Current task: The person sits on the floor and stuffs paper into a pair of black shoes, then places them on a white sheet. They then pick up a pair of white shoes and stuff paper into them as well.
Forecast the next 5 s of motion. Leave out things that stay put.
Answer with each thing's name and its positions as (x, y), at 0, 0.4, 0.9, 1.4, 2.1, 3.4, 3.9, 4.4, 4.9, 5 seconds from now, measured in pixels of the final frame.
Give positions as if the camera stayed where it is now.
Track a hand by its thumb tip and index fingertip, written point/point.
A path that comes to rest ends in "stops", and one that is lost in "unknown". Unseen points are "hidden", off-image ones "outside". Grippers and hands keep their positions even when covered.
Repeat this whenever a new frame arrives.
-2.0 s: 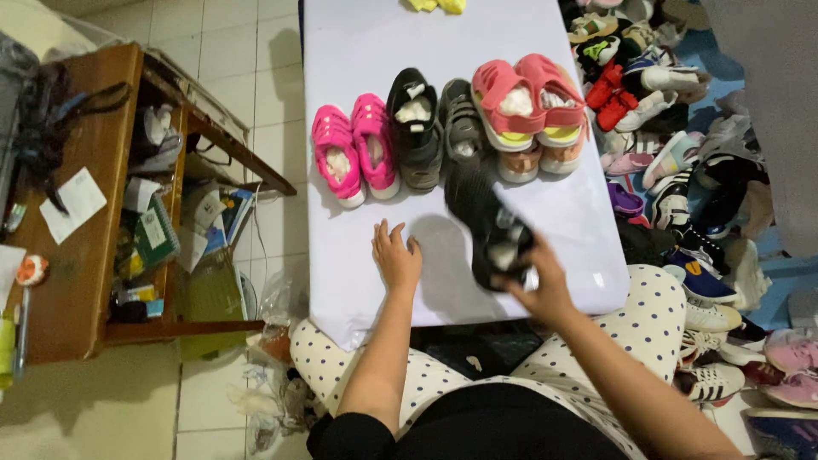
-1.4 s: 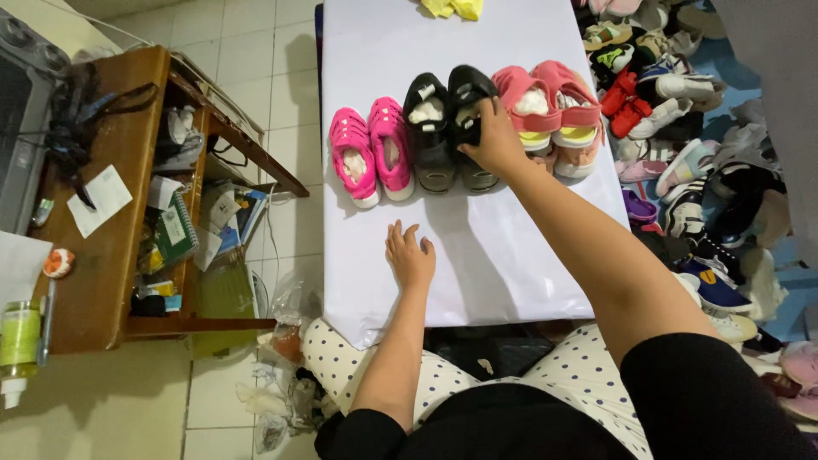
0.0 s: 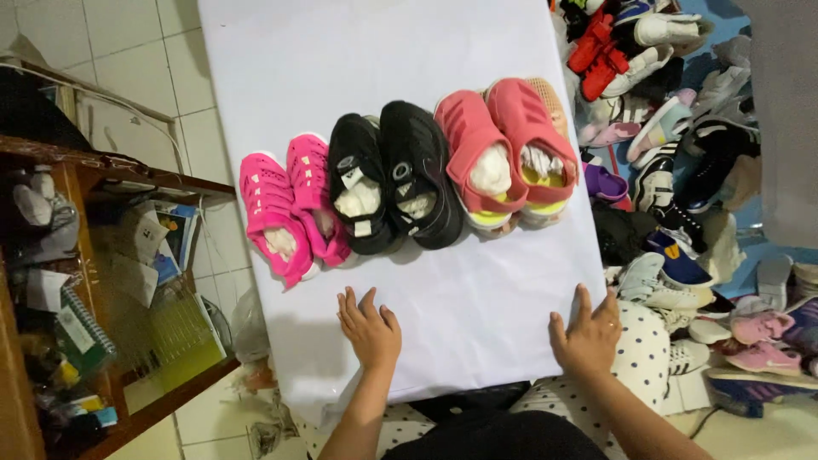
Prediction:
white sneaker: (642, 275) (642, 275) (642, 275) (642, 275) (642, 275) (634, 291) (675, 296) (670, 279) (678, 279) (681, 279)
left hand: (381, 311)/(371, 292) (382, 309)/(372, 291) (383, 314)/(373, 295) (385, 315)/(373, 297) (661, 287)/(668, 271) (658, 295)/(651, 283) (668, 315)/(687, 271) (653, 301)/(670, 266) (660, 303)/(672, 267) (660, 302)/(675, 268)
right hand: (554, 315)/(583, 288) (554, 318)/(584, 289) (555, 322)/(587, 295) (557, 323)/(585, 298) (564, 327)/(581, 311) (608, 323)/(613, 316) (694, 308)/(693, 307) (690, 290)/(683, 287) (580, 303)/(579, 304) (582, 305)/(581, 305)

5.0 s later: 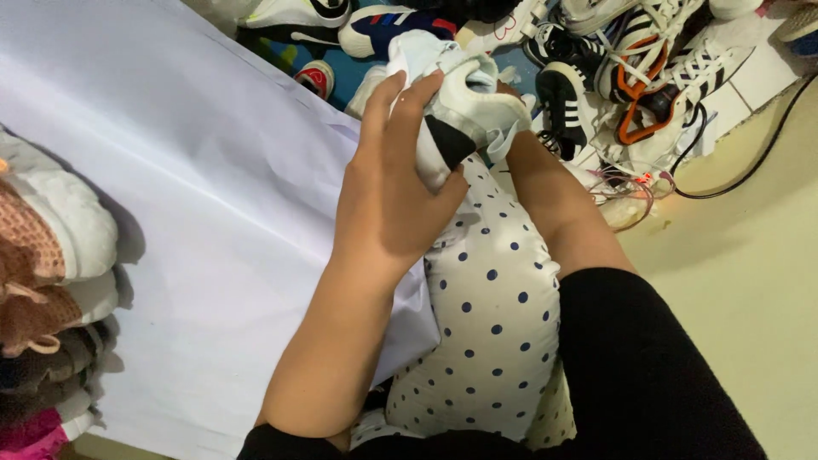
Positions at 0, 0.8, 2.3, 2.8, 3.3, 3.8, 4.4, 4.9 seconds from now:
white sneaker: (458, 102) (455, 98) (419, 69) outside (158, 457) (184, 410) (164, 430) (178, 423)
white sneaker: hidden hidden (587, 89) (583, 117) (220, 430) (198, 400) (226, 365) (208, 400)
left hand: (456, 175)/(438, 75) (450, 179)/(440, 79) (447, 129)/(387, 49) outside outside (268, 411)/(201, 436) (249, 425)/(180, 440) (261, 420)/(180, 451)
right hand: (504, 93)/(506, 92) (497, 108)/(500, 101) (615, 147)/(637, 142) (621, 216)/(668, 183) (304, 447)/(291, 435) (296, 424)/(287, 431) (302, 404)/(254, 404) (291, 418)/(255, 423)

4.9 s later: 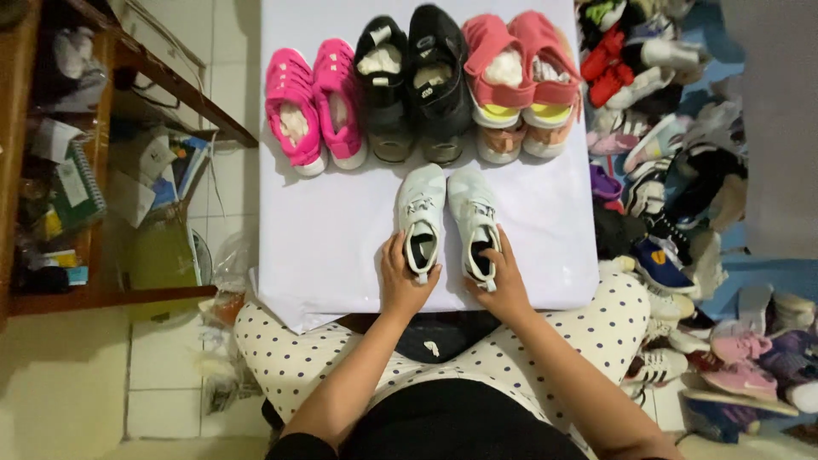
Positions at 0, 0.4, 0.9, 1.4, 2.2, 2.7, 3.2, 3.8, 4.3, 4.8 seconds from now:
left hand: (438, 268)/(402, 231) (440, 270)/(404, 231) (440, 270)/(404, 230) (445, 277)/(409, 235) (442, 276)/(410, 234) (451, 284)/(413, 236) (450, 281)/(413, 236) (449, 281)/(415, 237) (437, 293)/(410, 236) (240, 297)/(218, 285)
right hand: (467, 280)/(481, 254) (456, 272)/(474, 259) (455, 272)/(474, 258) (460, 266)/(474, 258) stops

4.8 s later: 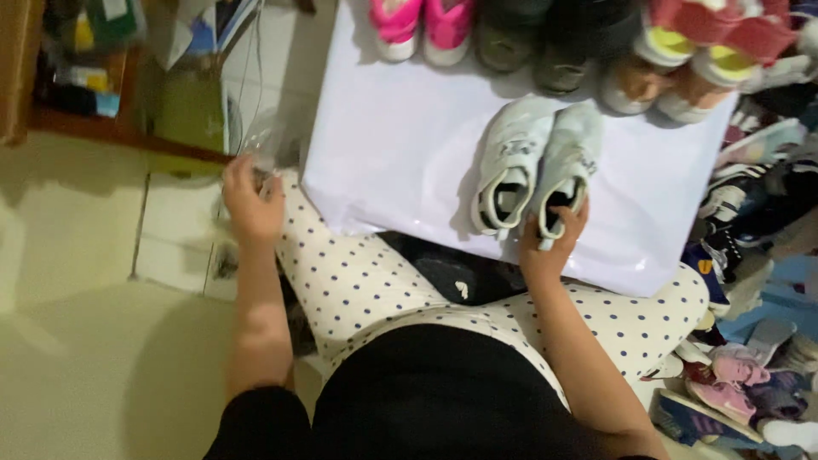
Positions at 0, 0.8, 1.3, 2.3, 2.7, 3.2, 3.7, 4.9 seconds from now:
white sneaker: (567, 169) (562, 159) (554, 154) (577, 161) (566, 162) (570, 169) stops
clear plastic bag: (256, 172) (256, 172) (241, 186) (232, 180) (192, 200) (184, 166) (242, 160) (284, 170)
cream paper wad: hidden hidden hidden (228, 176) (203, 174) (143, 170) (216, 129) (462, 97)
crumpled orange wrapper: hidden hidden hidden hidden hidden (210, 173) (255, 178) (291, 179)
left hand: (281, 177)/(260, 157) (263, 186)/(253, 179) (255, 185)/(238, 169) (268, 182)/(264, 192) (221, 211)/(221, 207) (274, 199)/(293, 192) (315, 224)/(331, 219) (360, 228)/(376, 234)
right hand: (534, 214)/(555, 211) (540, 210)/(551, 207) (533, 204)/(544, 209) (547, 205)/(560, 203) (539, 211)/(556, 210) (550, 266)/(604, 203) (398, 199)/(393, 179) (466, 145)/(481, 145)

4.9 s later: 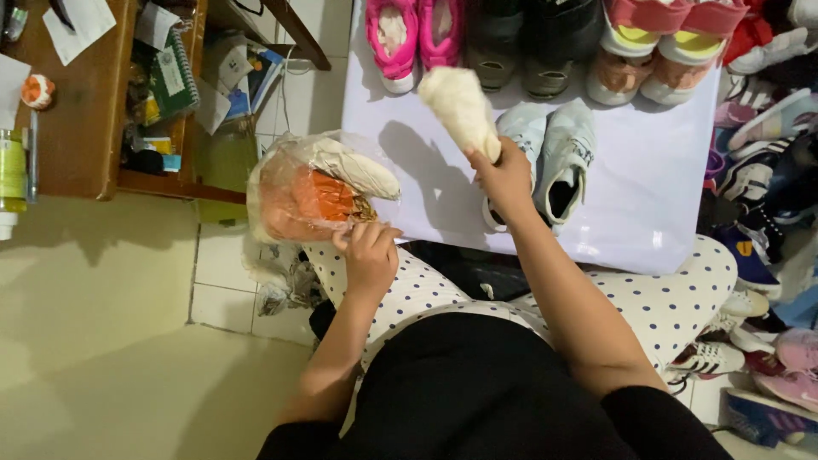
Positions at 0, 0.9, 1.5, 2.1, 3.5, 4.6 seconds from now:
clear plastic bag: (320, 188) (318, 193) (299, 184) (274, 160) (275, 244) (280, 266)
crumpled orange wrapper: (325, 198) (308, 207) (347, 177) (488, 165) (503, 205) (480, 164)
left hand: (386, 234)/(401, 237) (385, 245)/(388, 258) (368, 234)/(380, 236) (272, 216)/(267, 201) (294, 194)/(290, 195) (491, 156)/(467, 135)
right hand: (469, 150)/(483, 149) (341, 237)/(350, 204) (385, 158)/(376, 150) (532, 167)/(520, 165) (546, 204)/(537, 193) (546, 219)/(554, 179)

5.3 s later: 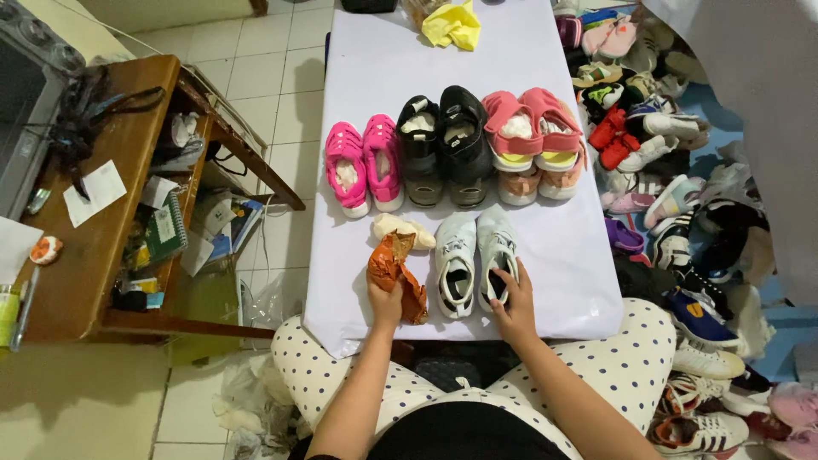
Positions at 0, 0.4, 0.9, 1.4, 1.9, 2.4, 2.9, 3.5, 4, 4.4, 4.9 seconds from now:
white sneaker: (497, 257) (495, 259) (492, 261) (492, 240) (492, 240) (492, 240) (492, 240) hidden hidden hidden hidden
crumpled orange wrapper: (396, 275) (396, 275) (397, 274) (388, 279) (463, 253) (473, 252) stops
left hand: (402, 277)/(381, 262) (401, 275)/(381, 261) (398, 275)/(383, 262) (390, 278)/(372, 266) (476, 244)/(445, 228) (487, 248)/(459, 233) (485, 258)/(453, 237) (483, 262)/(456, 238) (490, 263)/(457, 236) (487, 262)/(454, 239) (480, 258)/(448, 237)
right hand: (488, 301)/(494, 269) (489, 301)/(493, 270) (490, 301)/(494, 271) (507, 294)/(511, 265) (498, 243)/(479, 237) (485, 256)/(487, 233) (464, 287)/(483, 238) (483, 260)/(488, 246) (481, 271)/(484, 252) (465, 279)/(480, 249) (466, 274)/(483, 254)

